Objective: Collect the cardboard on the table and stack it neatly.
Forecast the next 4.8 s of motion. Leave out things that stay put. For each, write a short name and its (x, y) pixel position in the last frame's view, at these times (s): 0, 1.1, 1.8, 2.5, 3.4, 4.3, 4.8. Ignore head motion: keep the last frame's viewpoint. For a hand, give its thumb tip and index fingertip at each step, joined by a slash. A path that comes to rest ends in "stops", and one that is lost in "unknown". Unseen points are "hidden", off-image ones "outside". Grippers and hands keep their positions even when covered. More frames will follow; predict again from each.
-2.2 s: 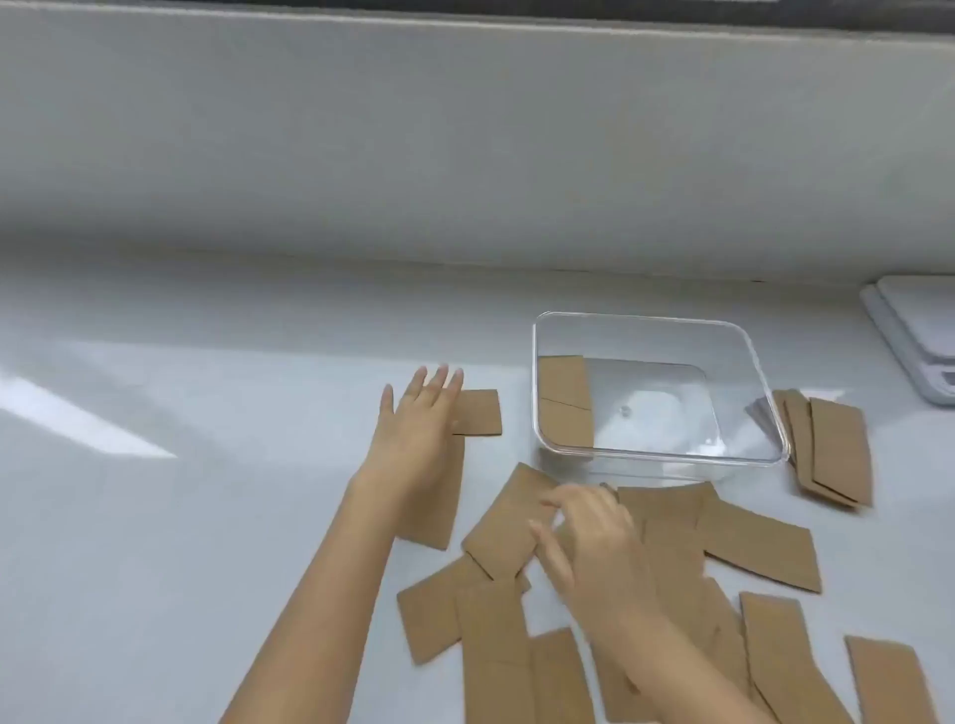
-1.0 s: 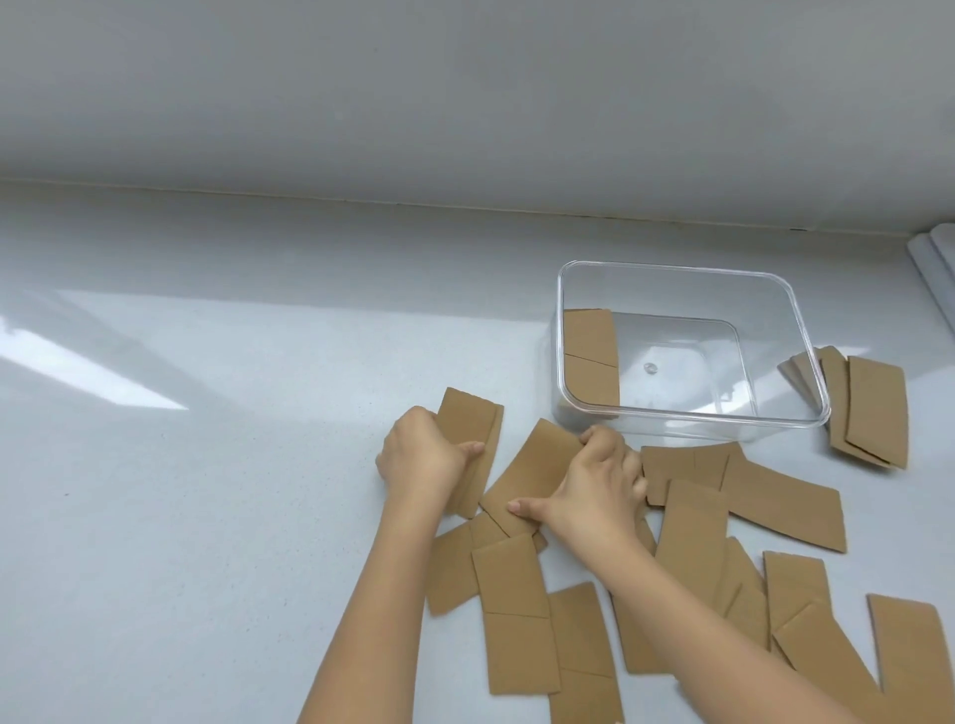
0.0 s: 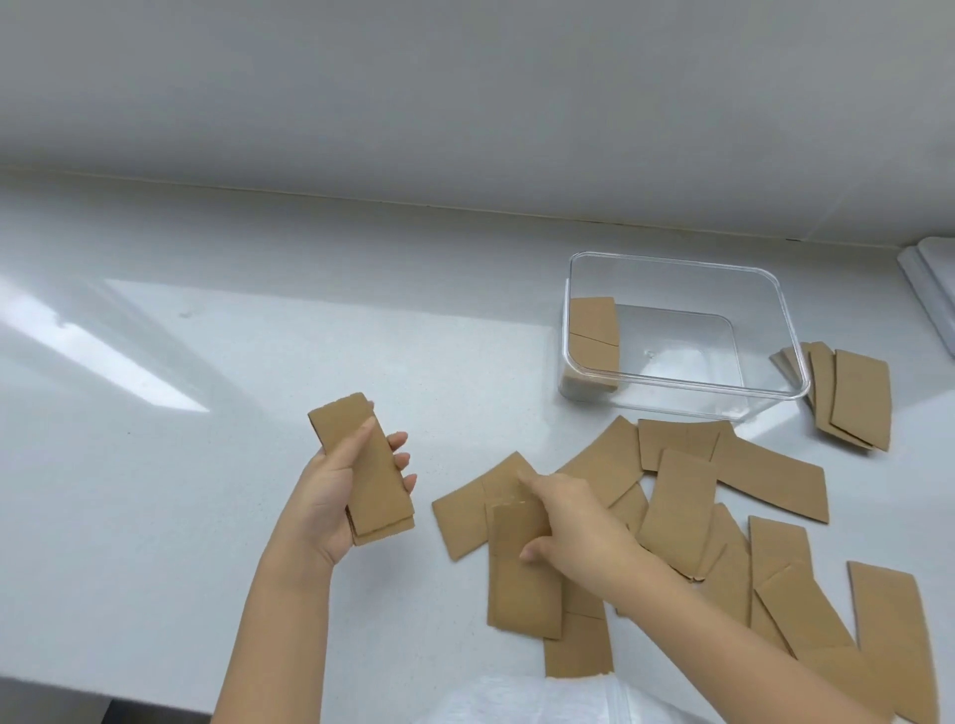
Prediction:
stack of brown cardboard pieces: (363, 467) (370, 486) (476, 510) (458, 493) (550, 544) (754, 676) (766, 614)
brown cardboard piece: (524, 567) (492, 496) hidden hidden hidden hidden hidden
brown cardboard piece: (477, 505) (448, 521) hidden hidden hidden hidden hidden
brown cardboard piece: (579, 627) (579, 627) (579, 627) (571, 561) hidden hidden hidden
brown cardboard piece: (679, 511) (679, 511) (679, 511) (679, 511) (701, 531) hidden hidden
brown cardboard piece: (892, 639) (892, 639) (892, 639) (892, 639) hidden (860, 624) (922, 552)
left hand: (380, 418)/(388, 416) (378, 420)/(380, 400) (496, 459)/(492, 398) (452, 438)/(458, 409) (539, 455)/(554, 439) (693, 569)/(634, 487) (680, 500)/(653, 475)
right hand: (520, 549)/(515, 477) (503, 481)/(530, 460) (526, 490)/(540, 428) (587, 566)/(592, 517) (718, 508)/(732, 482) (868, 644)/(900, 558) (942, 553)/outside

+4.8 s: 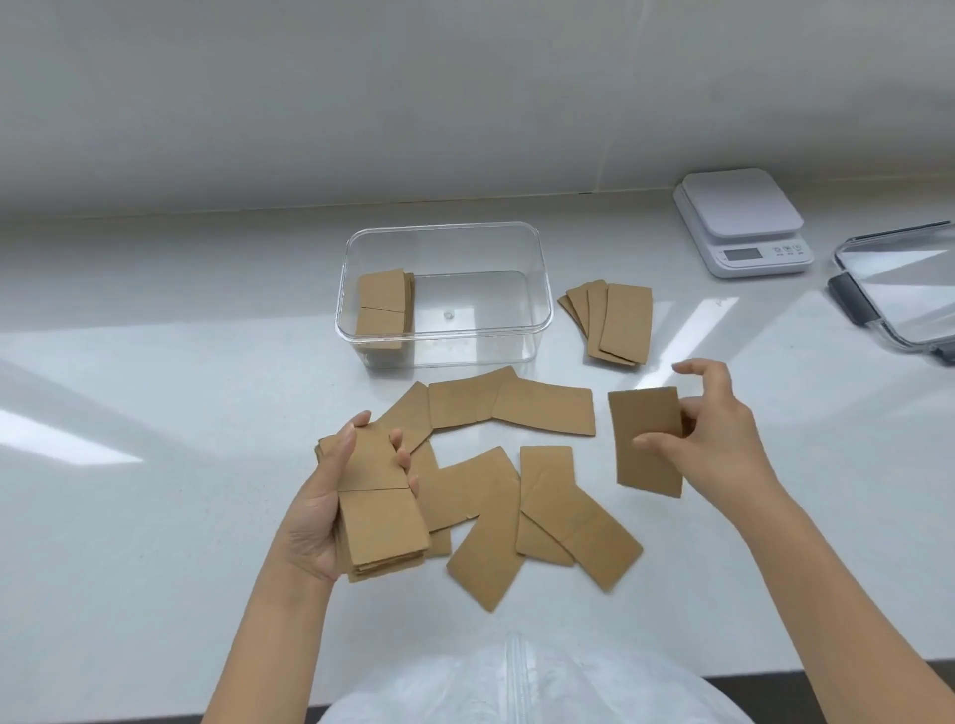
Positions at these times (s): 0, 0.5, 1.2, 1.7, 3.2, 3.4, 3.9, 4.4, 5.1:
stack of brown cardboard pieces: (376, 500) (389, 512) (377, 518) (371, 522) (342, 496) (320, 493) (307, 497) (313, 507) (298, 531)
brown cardboard piece: (648, 440) (597, 547) (560, 516) (543, 497) hidden hidden hidden hidden hidden
brown cardboard piece: (546, 406) (546, 406) (546, 406) (546, 406) (542, 402) (544, 407) (470, 408) (489, 420) (503, 430)
brown cardboard piece: (469, 399) (469, 399) (469, 399) (469, 399) (469, 399) (469, 399) hidden hidden (512, 470)
brown cardboard piece: (546, 485) (546, 485) (546, 485) (517, 476) hidden hidden hidden hidden hidden
brown cardboard piece: (585, 533) (560, 521) hidden hidden hidden hidden hidden hidden hidden
left hand: (362, 427)/(374, 414) (384, 444)/(386, 428) (369, 450)/(372, 432) (365, 455)/(367, 438) (292, 437)/(324, 424) (267, 438)/(291, 418) (258, 445)/(283, 417) (266, 452)/(295, 422) (247, 482)/(277, 448)
right hand: (638, 436)/(670, 377) (563, 546)/(590, 507) (541, 493)/(559, 486) (533, 474)/(557, 469) (545, 415)/(587, 391) (546, 418)/(574, 398) (477, 420)/(483, 369) (499, 428)/(512, 387) (513, 438)/(517, 398)

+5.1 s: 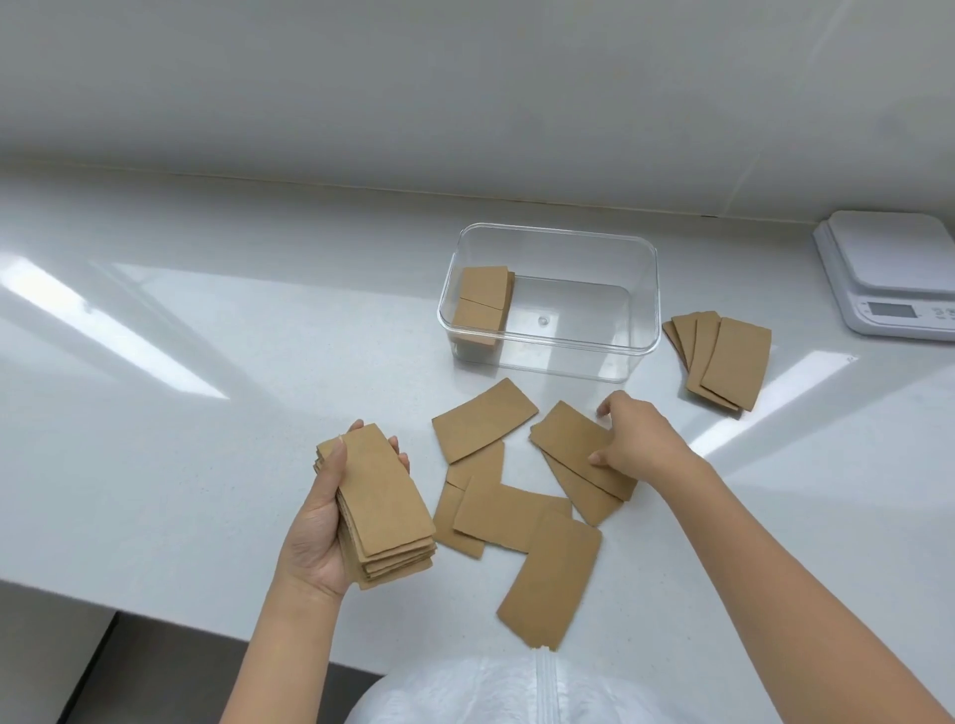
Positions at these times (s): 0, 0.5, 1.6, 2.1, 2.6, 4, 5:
stack of brown cardboard pieces: (379, 502) (388, 482) (387, 486) (420, 500) (465, 519) (369, 493) (354, 495)
brown cardboard piece: (582, 448) (582, 446) (508, 434) (519, 448) (490, 470) hidden hidden
brown cardboard piece: (483, 419) (483, 419) (464, 411) (437, 473) hidden hidden hidden
brown cardboard piece: (464, 496) (464, 496) (464, 496) (464, 496) (464, 496) (464, 496) (455, 526)
brown cardboard piece: (551, 579) (551, 579) (551, 579) (551, 579) (551, 579) (534, 523) (505, 530)
left hand: (346, 445)/(370, 418) (361, 423)/(382, 400) (362, 427)/(382, 404) unknown
right hand: (591, 458)/(601, 417) (590, 455)/(596, 441) (543, 427)/(532, 394) (536, 446)/(522, 415) (492, 452)/(472, 355) (537, 535)/(542, 481) (523, 516)/(501, 458)

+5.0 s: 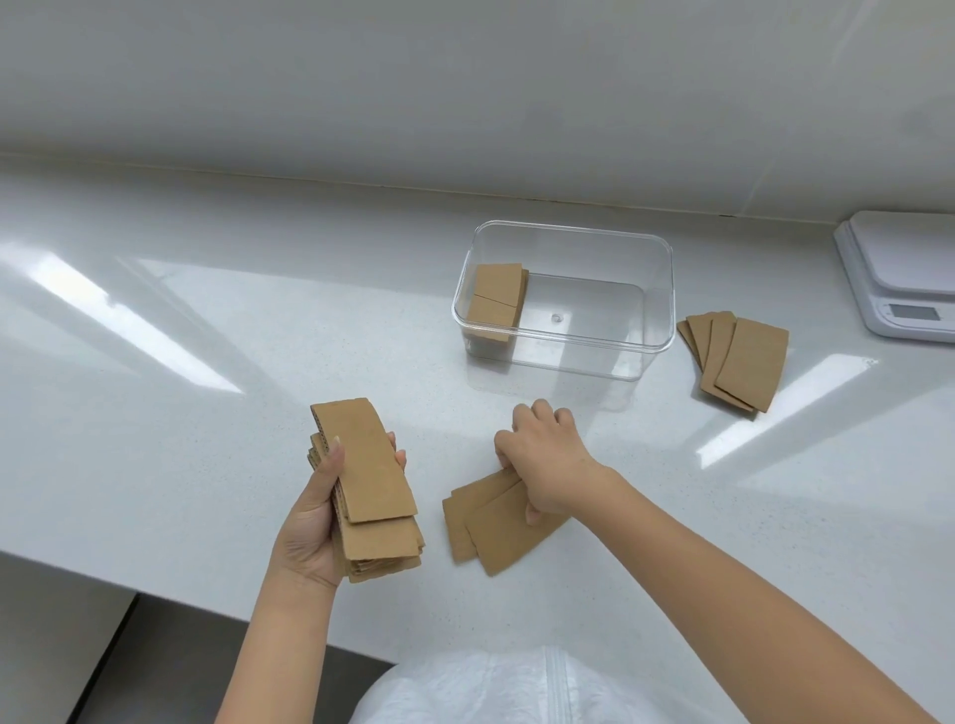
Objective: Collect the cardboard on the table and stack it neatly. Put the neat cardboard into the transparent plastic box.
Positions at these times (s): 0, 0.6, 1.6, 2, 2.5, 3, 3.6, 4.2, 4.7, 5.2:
stack of brown cardboard pieces: (367, 487) (432, 491) (705, 406) (760, 417) (754, 332) (731, 349) (718, 458) (585, 479) (587, 465) (602, 452)
fanned pile of cardboard pieces: (739, 361) (739, 361) (739, 361) (739, 361) (752, 353) (765, 344) hidden hidden hidden hidden
brown cardboard piece: (515, 525) (536, 501) hidden hidden hidden hidden hidden hidden hidden hidden
left hand: (344, 443)/(392, 425) (440, 446)/(490, 453) (763, 396)/(746, 285) (767, 370)/(731, 387) (759, 308)/(737, 318) (718, 339)/(733, 325) (706, 448)/(708, 428) (579, 495)/(545, 406) (580, 488)/(570, 436) (606, 475)/(611, 366)
right hand: (533, 512)/(512, 454) (554, 500)/(550, 459) (753, 391)/(687, 337) (772, 384)/(765, 371) (755, 312)/(755, 315) (727, 326)/(796, 317) (692, 434)/(723, 399) (591, 489)/(576, 441) (593, 473)/(583, 434) (558, 498)/(579, 431)

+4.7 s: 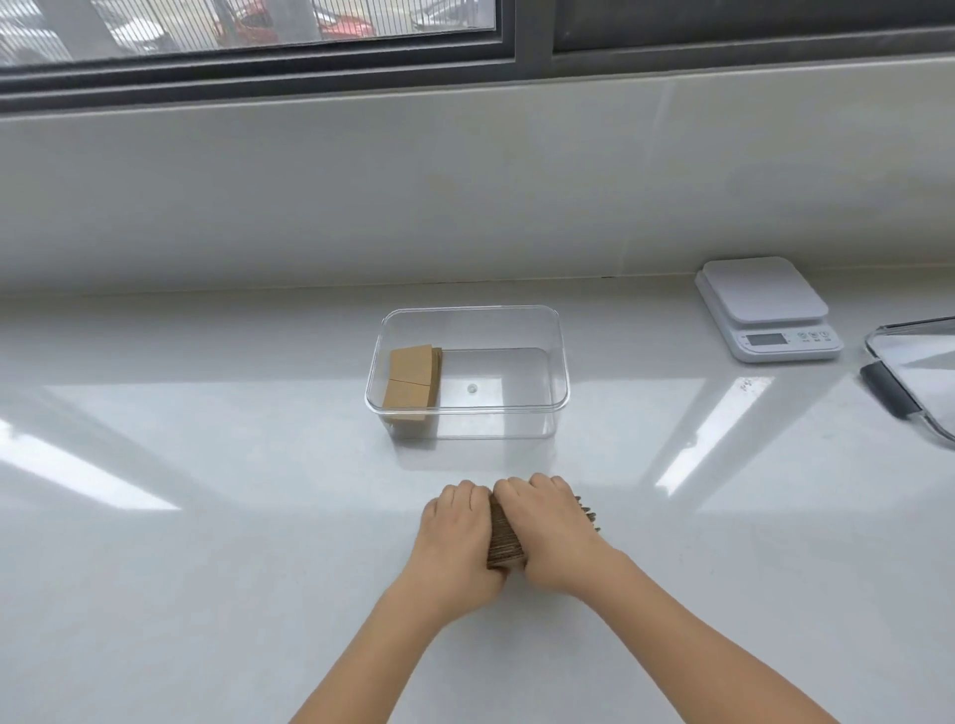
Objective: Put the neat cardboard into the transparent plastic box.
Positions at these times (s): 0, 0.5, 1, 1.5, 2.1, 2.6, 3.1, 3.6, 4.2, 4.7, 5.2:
transparent plastic box: (469, 370) (469, 370) (469, 370) (469, 370) (469, 370) (469, 370) (469, 370) (469, 370) (481, 415) (488, 447) (488, 446)
stack of brown cardboard pieces: (510, 530) (516, 516) (521, 516) (494, 495) (483, 522) (498, 484) (492, 463) (436, 390) (499, 383) (550, 450) (566, 459)
left hand: (506, 555)/(492, 504) (523, 538)/(511, 432) (542, 543)/(512, 437) (519, 531)/(481, 449) (499, 556)/(467, 467) (491, 473)/(492, 463) (492, 460)/(498, 460) (424, 388)/(443, 379) (495, 383)/(498, 384) (556, 443)/(535, 453) (571, 453)/(556, 458)
right hand: (518, 537)/(502, 500) (483, 571)/(494, 498) (488, 544)/(498, 497) (521, 509)/(509, 469) (493, 549)/(494, 486) (478, 499)/(472, 488) (477, 471)/(467, 480) (545, 315)/(569, 303) (592, 387)/(579, 412) (611, 421)/(597, 437) (610, 420)/(589, 447)

